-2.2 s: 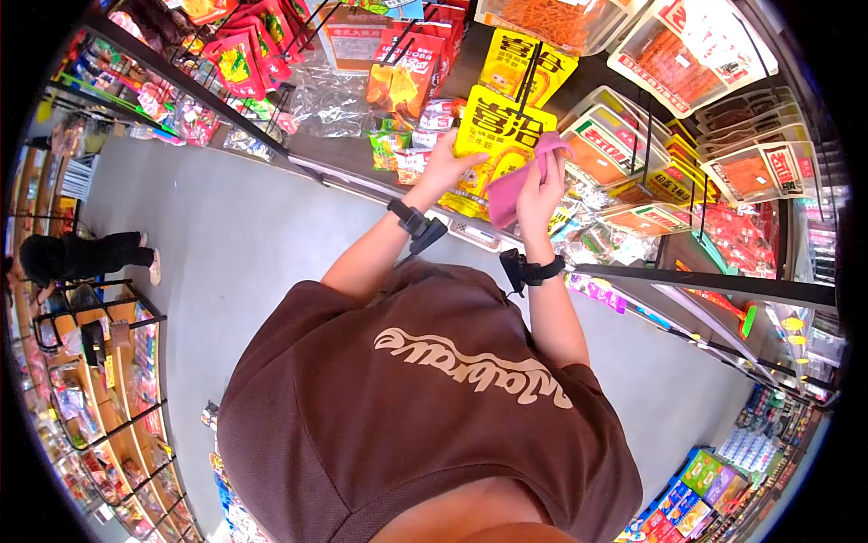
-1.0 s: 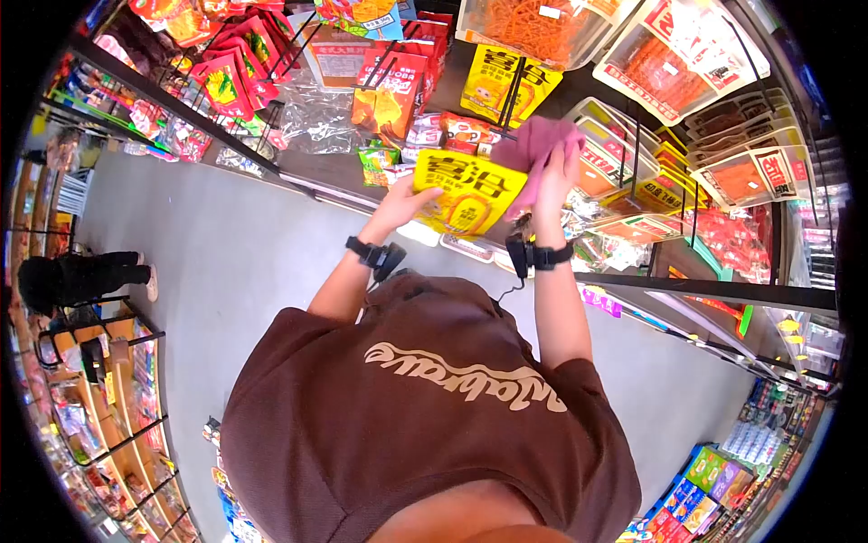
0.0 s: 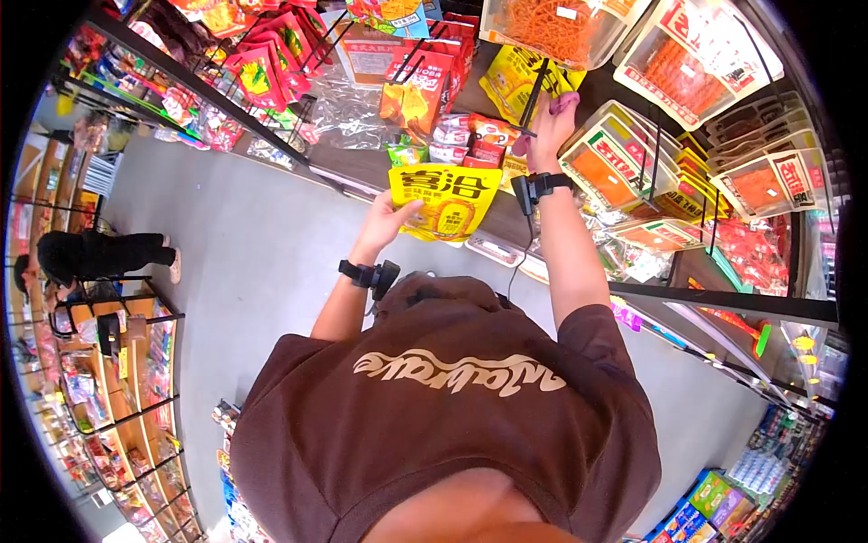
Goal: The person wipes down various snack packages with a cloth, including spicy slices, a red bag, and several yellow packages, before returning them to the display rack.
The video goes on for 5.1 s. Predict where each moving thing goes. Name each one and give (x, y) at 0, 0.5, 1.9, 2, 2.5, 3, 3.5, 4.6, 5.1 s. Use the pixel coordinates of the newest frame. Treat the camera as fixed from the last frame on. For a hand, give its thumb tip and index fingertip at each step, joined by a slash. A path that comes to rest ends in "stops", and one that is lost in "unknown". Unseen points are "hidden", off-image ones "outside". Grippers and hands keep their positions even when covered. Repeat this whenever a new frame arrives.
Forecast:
pink cloth: (559, 106) (557, 130) (567, 230) (569, 241) (526, 215) (547, 184) (505, 225) (594, 264) (593, 262)
yellow snack package: (443, 201) (419, 197) (519, 212) (501, 204) (489, 157) (499, 167) (473, 181) (593, 222) (591, 221)
yellow snack package: (522, 87) (518, 145) hidden hidden hidden hidden hidden hidden hidden
yellow snack package: hidden (542, 75) (542, 75) (542, 75) (542, 75) (542, 75) (542, 75) (539, 86) (533, 114)
left hand: (420, 200)/(424, 190) (396, 181)/(406, 170) (513, 235)/(510, 216) (502, 225)/(497, 205) (469, 220)/(473, 194) (472, 215)/(489, 192) (445, 207)/(432, 162) (515, 78)/(500, 57) (522, 87)/(521, 80)
right hand: (550, 92)/(554, 98) (541, 120)/(545, 128) (547, 222)/(542, 192) (530, 247)/(536, 212) (492, 267)/(488, 235) (495, 223)/(514, 188) (519, 204)/(532, 185) (618, 248)/(620, 235) (615, 245)/(618, 230)

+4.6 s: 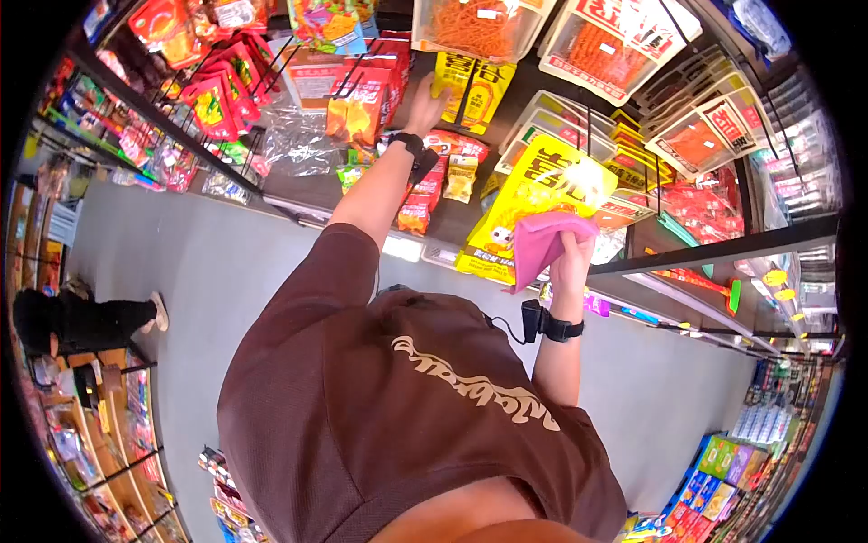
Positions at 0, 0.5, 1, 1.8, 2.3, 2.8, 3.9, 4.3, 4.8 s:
pink cloth: (542, 240) (542, 239) (531, 232) (528, 208) (469, 200) (455, 195) (481, 243) (542, 257) (546, 259)
yellow snack package: (472, 90) (467, 114) (438, 171) (454, 228) (419, 193) (400, 178) (482, 186) (572, 205) (579, 205)
left hand: (449, 85)/(434, 68) (456, 91)/(455, 85) (424, 149)/(425, 136) (412, 207)/(426, 201) (429, 223)/(437, 212) (380, 203)/(398, 189) (410, 172)/(415, 146) (442, 99)/(430, 85) (458, 92)/(458, 87)
right hand: (564, 221)/(564, 209) (560, 218)/(561, 205) (549, 211)/(550, 200) (530, 199)/(524, 186) (434, 227)/(438, 198) (416, 230)/(416, 198) (493, 221)/(497, 204) (579, 238)/(590, 220) (580, 242)/(599, 223)

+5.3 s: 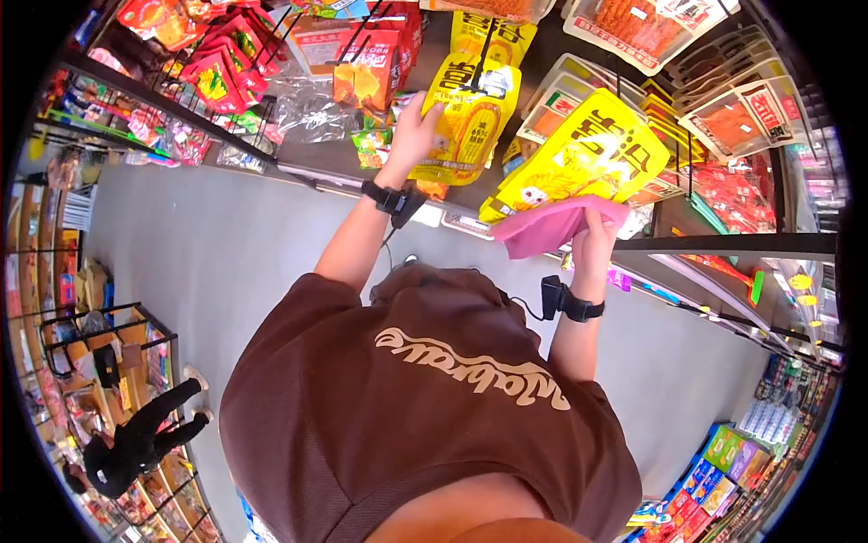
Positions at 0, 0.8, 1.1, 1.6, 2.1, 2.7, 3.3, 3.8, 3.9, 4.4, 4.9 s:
pink cloth: (553, 225) (515, 279) (540, 209) (461, 185) (431, 154) (393, 182) (400, 224) (451, 180) (474, 188) (517, 208) (531, 232)
yellow snack package: (464, 119) (479, 204) (429, 183) (417, 138) (379, 131) (359, 119) (352, 113) (388, 131) (415, 134) (485, 175) (532, 180)
left hand: (441, 102)/(441, 97) (438, 180)/(453, 170) (386, 167)/(402, 160) (405, 165)/(425, 162) (374, 166)/(391, 165) (335, 150)/(352, 141) (325, 139)/(341, 127) (378, 165)/(401, 151) (407, 178)/(425, 165) (426, 192)/(435, 167) (483, 184)/(436, 130)
right hand: (587, 203)/(595, 186) (515, 197)/(503, 187) (579, 188)/(567, 167) (419, 201)/(438, 151) (431, 173)/(425, 137) (425, 158)/(419, 142) (452, 180)/(445, 174) (442, 166)/(467, 112) (435, 189)/(452, 131) (493, 213)/(525, 168) (523, 213)/(544, 190)

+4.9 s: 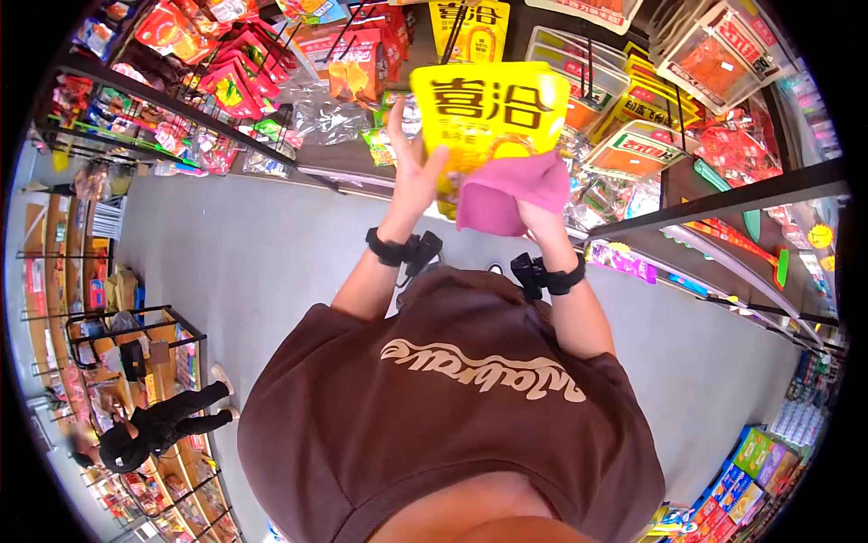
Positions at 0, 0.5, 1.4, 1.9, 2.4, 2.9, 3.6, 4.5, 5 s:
pink cloth: (509, 190) (564, 196) (561, 189) (562, 195) (568, 183) (539, 184) (521, 163) (418, 129) (438, 145)
yellow snack package: (488, 129) (581, 131) (576, 127) (574, 132) (573, 121) (529, 106) hidden hidden hidden
yellow snack package: (469, 31) (469, 31) (463, 37) (463, 57) (433, 111) (441, 154) (428, 168) (344, 117) (348, 121)
left hand: (446, 141)/(398, 99) (442, 47)/(426, 34) (451, 43)/(441, 40) (443, 57)/(444, 57) (413, 103)/(412, 97) (408, 153)/(420, 134) (393, 160)/(402, 144) (362, 139)/(363, 119) (334, 137)/(337, 118)
right hand: (497, 171)/(518, 148) (589, 166)/(608, 156) (586, 163)/(606, 155) (584, 169)/(601, 160) (588, 149)/(598, 142) (546, 146)/(544, 133) (513, 137)/(503, 131) (388, 136)/(398, 92) (410, 143)/(422, 110)

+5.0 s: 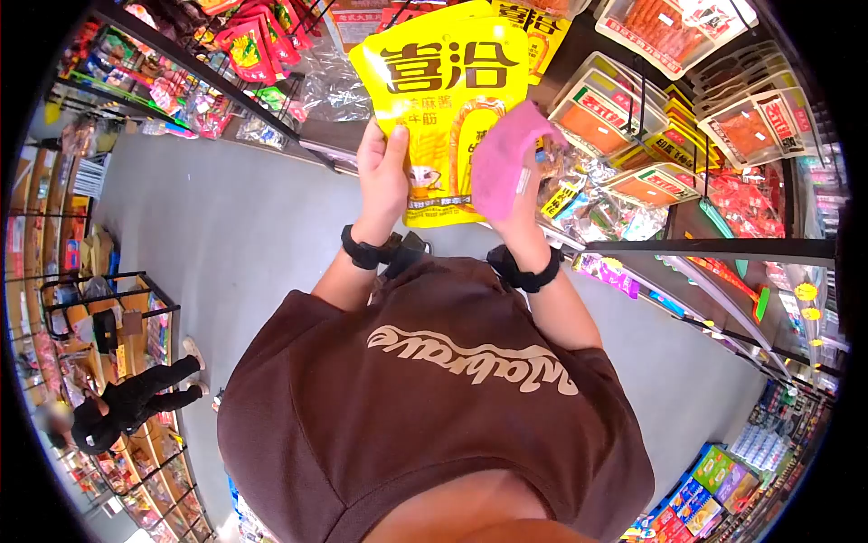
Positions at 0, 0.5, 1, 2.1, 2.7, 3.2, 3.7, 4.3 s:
pink cloth: (509, 159) (524, 173) (525, 200) (611, 209) (612, 225) (606, 220) (607, 203) (580, 202)
yellow snack package: (445, 119) (443, 115) (461, 133) (613, 161) (619, 179) (612, 170) (610, 154) (592, 133)
yellow snack package: (540, 35) (540, 35) (540, 35) (540, 35) (526, 44) (519, 53) (494, 105) (522, 163)
left hand: (400, 126)/(404, 105) (427, 128)/(417, 96) (448, 158)/(440, 119) (492, 58)/(488, 43) (509, 35)/(491, 23) (500, 39)/(494, 40) (468, 88)/(463, 88) (472, 130)/(486, 124)
right hand: (482, 150)/(496, 118) (504, 168)/(518, 141) (504, 190)/(530, 128) (628, 181)/(640, 168) (632, 203)/(649, 189) (623, 195)/(642, 183) (622, 182)/(639, 169) (572, 172)/(582, 153)

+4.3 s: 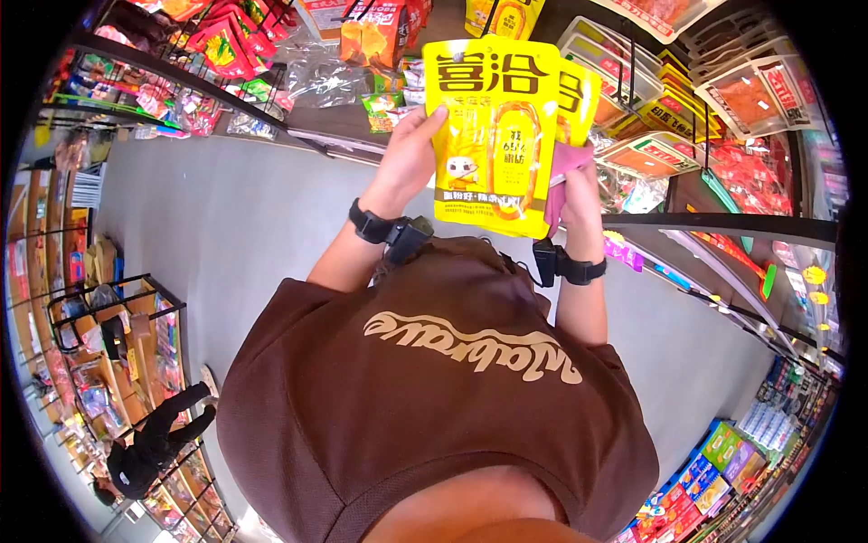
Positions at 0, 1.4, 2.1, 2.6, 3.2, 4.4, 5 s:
pink cloth: (567, 176) (531, 102) (531, 163) (628, 210) (612, 217) (619, 182) (562, 148)
yellow snack package: (491, 138) (434, 128) (490, 110) (613, 156) (590, 156) (601, 131) hidden
yellow snack package: (503, 18) (503, 18) (503, 18) (500, 8) (492, 10) (445, 111) (489, 161)
left hand: (441, 107)/(457, 99) (455, 149)/(440, 108) (456, 128)/(451, 79) (468, 8)/outside (476, 7)/(466, 9) (420, 95)/(424, 79) (439, 117)/(451, 99)
right hand: (555, 144)/(567, 124) (477, 126)/(491, 72) (517, 160)/(526, 126) (640, 192)/(633, 166) (623, 195)/(625, 171) (617, 169)/(624, 151) (535, 147)/(527, 134)

